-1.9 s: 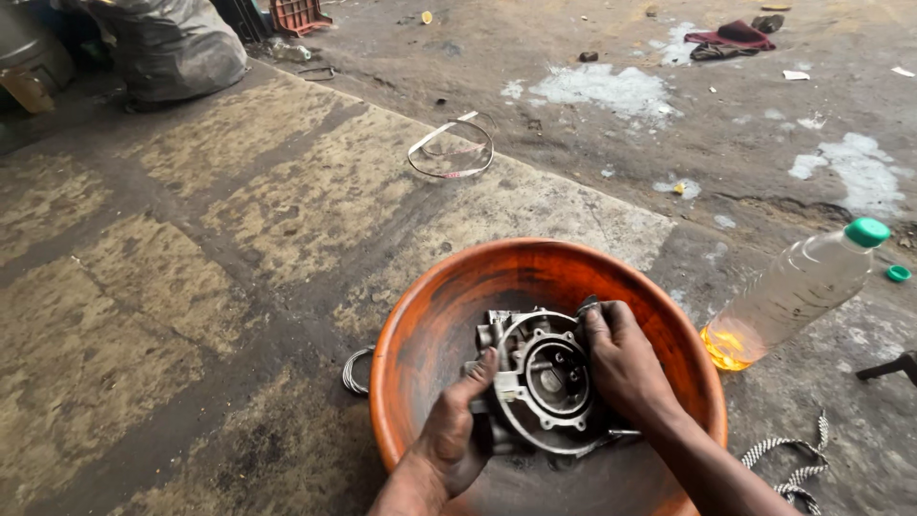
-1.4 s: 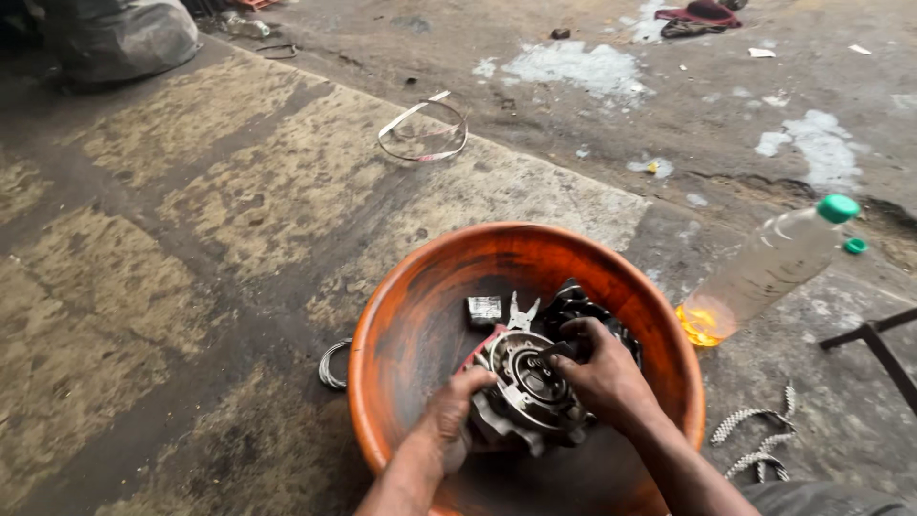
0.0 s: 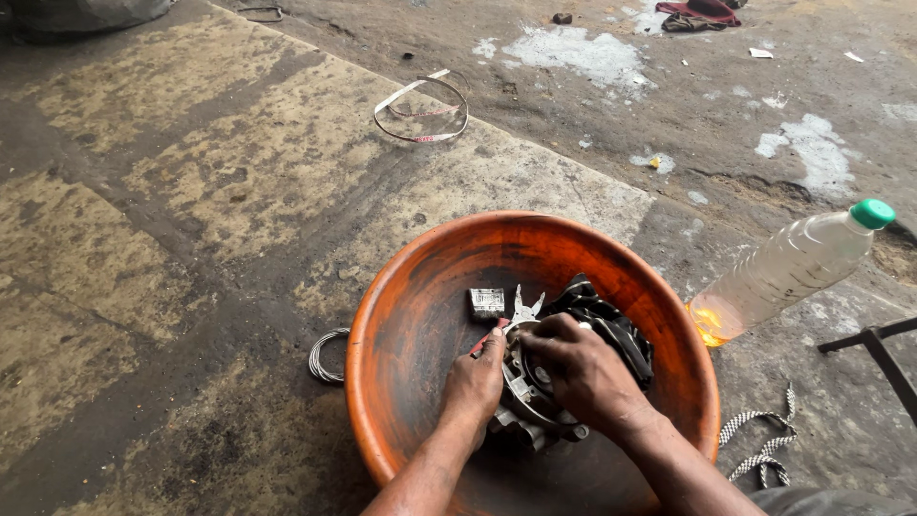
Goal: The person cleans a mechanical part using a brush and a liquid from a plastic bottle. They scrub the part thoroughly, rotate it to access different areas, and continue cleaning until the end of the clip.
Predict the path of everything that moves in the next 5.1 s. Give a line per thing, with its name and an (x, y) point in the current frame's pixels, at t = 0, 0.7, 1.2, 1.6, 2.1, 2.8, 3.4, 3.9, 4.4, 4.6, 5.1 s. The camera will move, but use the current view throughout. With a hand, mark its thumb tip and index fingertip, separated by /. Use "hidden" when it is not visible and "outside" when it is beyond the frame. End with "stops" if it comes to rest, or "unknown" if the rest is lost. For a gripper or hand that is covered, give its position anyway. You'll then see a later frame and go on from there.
small thin scrubbing tool: (556, 333) (566, 330) (570, 326) (568, 328) (571, 332) (576, 336) hidden hidden (575, 333) (543, 334) (540, 327)
left hand: (499, 332)/(507, 380) (502, 337)/(497, 353) (500, 328)/(499, 361) (499, 333)/(498, 362) (500, 323)/(493, 342) (500, 330)/(502, 350) (501, 319)/(508, 328) (495, 318)/(494, 347) (495, 331)/(502, 333) stops
right hand: (550, 359)/(519, 336) (548, 366)/(528, 335) (549, 372)/(532, 356) (542, 364)/(533, 356) (530, 381)/(517, 368) (552, 382)/(531, 348) (544, 379)/(517, 357) (554, 357)/(535, 323) (547, 353)/(553, 332) (543, 342)/(541, 334) (536, 328)/(539, 318)

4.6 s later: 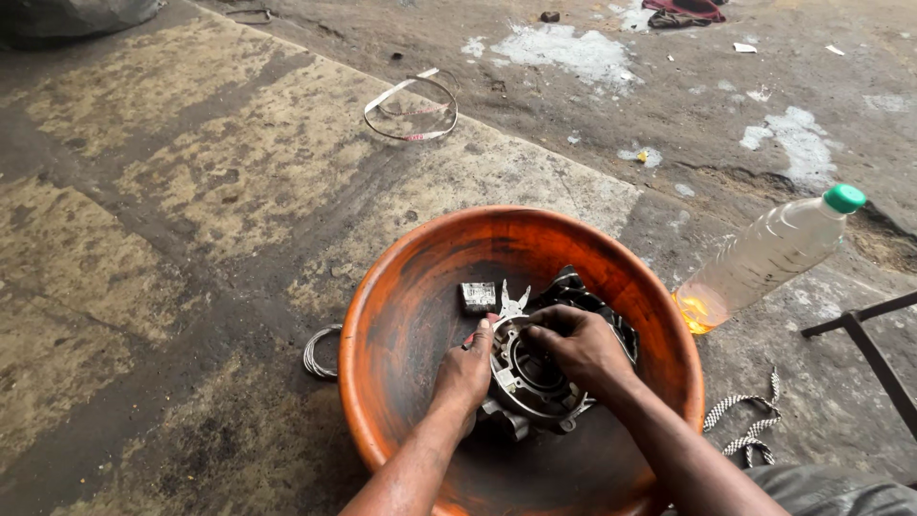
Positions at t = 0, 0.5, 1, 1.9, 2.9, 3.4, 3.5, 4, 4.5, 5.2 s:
left hand: (487, 321)/(495, 322) (490, 319)/(494, 327) (491, 323)/(489, 346) (493, 326)/(496, 342) (493, 323)/(492, 349) (490, 322)/(484, 345) (488, 338)/(487, 367) (491, 344)/(502, 388) (494, 340)/(502, 384) (496, 347)/(504, 393)
right hand: (534, 334)/(533, 326) (526, 320)/(530, 310) (527, 325)/(528, 313) (515, 335)/(522, 328) (518, 339)/(528, 330) (519, 333)/(525, 321) (534, 323)/(539, 315) stops

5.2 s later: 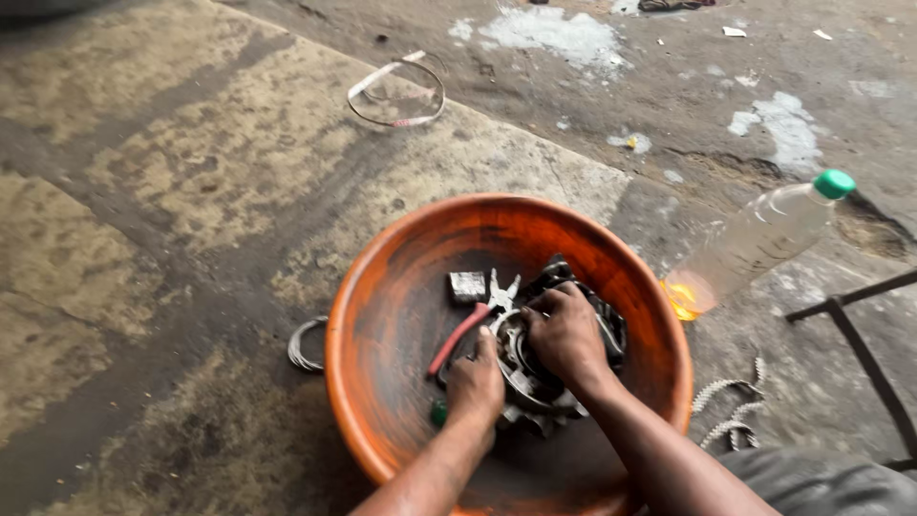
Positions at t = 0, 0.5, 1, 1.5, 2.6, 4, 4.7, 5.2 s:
round metal engine casing: (532, 370) (524, 361) (528, 364) (531, 365) (523, 364) (515, 372) stops
left hand: (488, 333)/(495, 378) (483, 330)/(487, 372) (483, 334)/(485, 372) (485, 332)/(492, 375) (481, 307)/(469, 325) (485, 308)/(488, 309) (480, 313)/(477, 331) (483, 310)/(471, 330)
right hand: (527, 313)/(537, 309) (525, 310)/(531, 302) (523, 309)/(529, 301) (527, 314)/(532, 307) (510, 332)/(511, 321) (513, 348)/(511, 334) (522, 324)/(525, 317) (504, 335)/(509, 329)

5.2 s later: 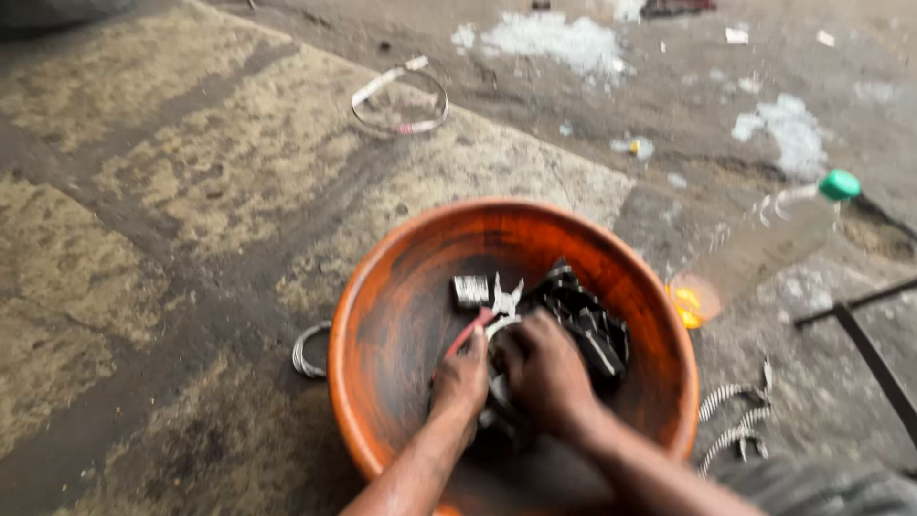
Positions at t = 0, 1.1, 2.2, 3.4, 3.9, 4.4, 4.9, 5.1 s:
round metal engine casing: (513, 378) (523, 381) (523, 379) (534, 377) (543, 386) stops
left hand: (483, 319)/(472, 339) (481, 330)/(477, 366) (478, 324)/(468, 341) (489, 342)/(506, 350) (505, 333)/(503, 359) (496, 329)/(504, 376) (489, 335)/(493, 374) (489, 342)/(494, 378)
right hand: (503, 343)/(509, 338) (517, 317)/(525, 316) (512, 331)/(528, 330) (511, 352)/(514, 330) (563, 352)/(560, 337) (521, 369)/(509, 353) (529, 389)/(510, 366) (546, 370)/(532, 350)

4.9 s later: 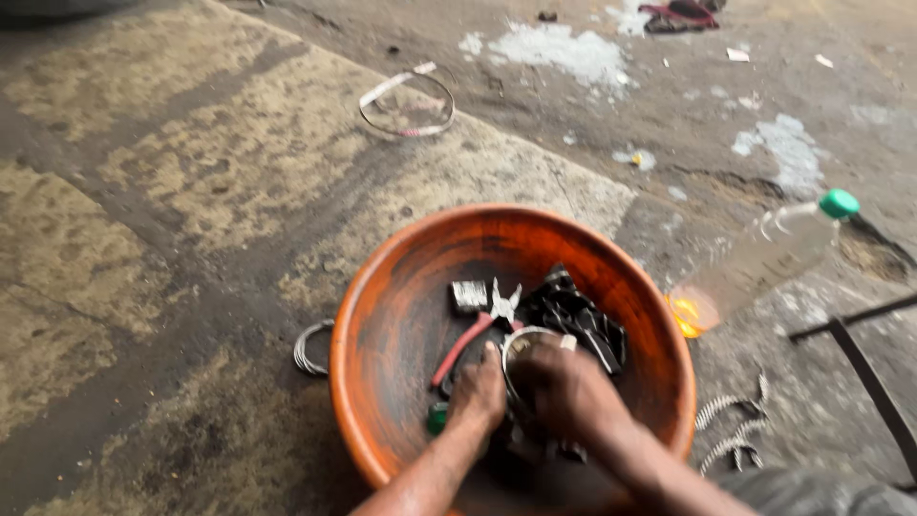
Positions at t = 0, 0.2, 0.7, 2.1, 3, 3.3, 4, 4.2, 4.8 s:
small thin scrubbing tool: (559, 345) (568, 331) hidden (558, 344) (559, 349) (557, 344) (552, 333) (552, 313) (522, 332)
left hand: (490, 337)/(493, 376) (490, 345)/(494, 380) (488, 343)/(494, 382) (485, 341)/(489, 378) (484, 336)/(490, 377) (483, 335)/(489, 354) (495, 329)/(477, 353) (496, 328)/(480, 349) (494, 326)/(496, 355)
right hand: (531, 391)/(512, 368) (548, 373)/(534, 353) (540, 339)/(535, 325) (538, 386)/(520, 372) (534, 379)/(518, 363) (542, 336)/(544, 332) (540, 335)/(542, 337) (544, 309)/(547, 310) (524, 339)/(529, 332)

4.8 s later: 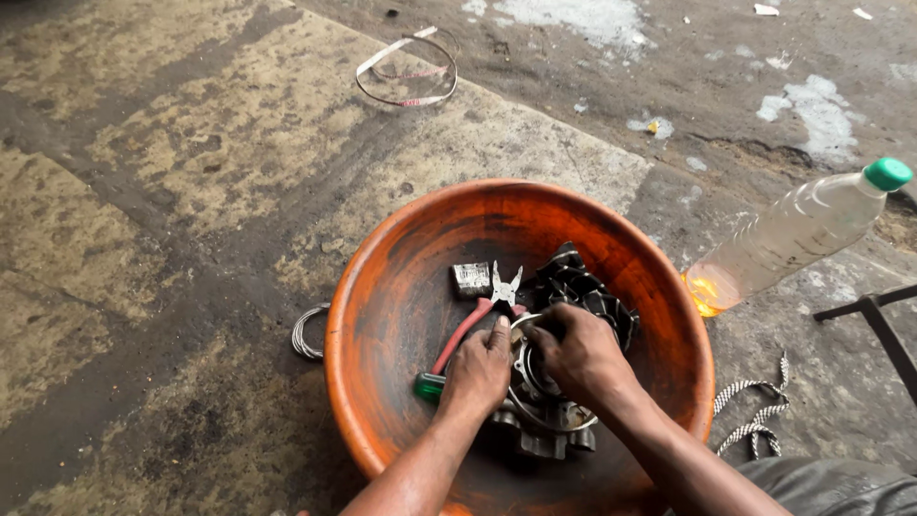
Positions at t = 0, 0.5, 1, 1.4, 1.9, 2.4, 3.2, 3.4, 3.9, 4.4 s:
left hand: (504, 317)/(505, 347) (507, 319)/(511, 349) (503, 315)/(507, 344) (506, 316)/(508, 342) (502, 318)/(509, 338) (497, 315)/(499, 349) (494, 318)/(498, 344) (496, 317)/(494, 316) (499, 314)/(500, 341) (495, 315)/(495, 339)
right hand: (535, 332)/(540, 324) (533, 329)/(539, 323) (542, 319)/(549, 315) (522, 323)/(527, 313) (543, 334)/(553, 327) (543, 335)/(547, 326) (537, 334)/(542, 318) (536, 324)/(545, 317) (517, 322)/(518, 310) (520, 360)/(513, 351)

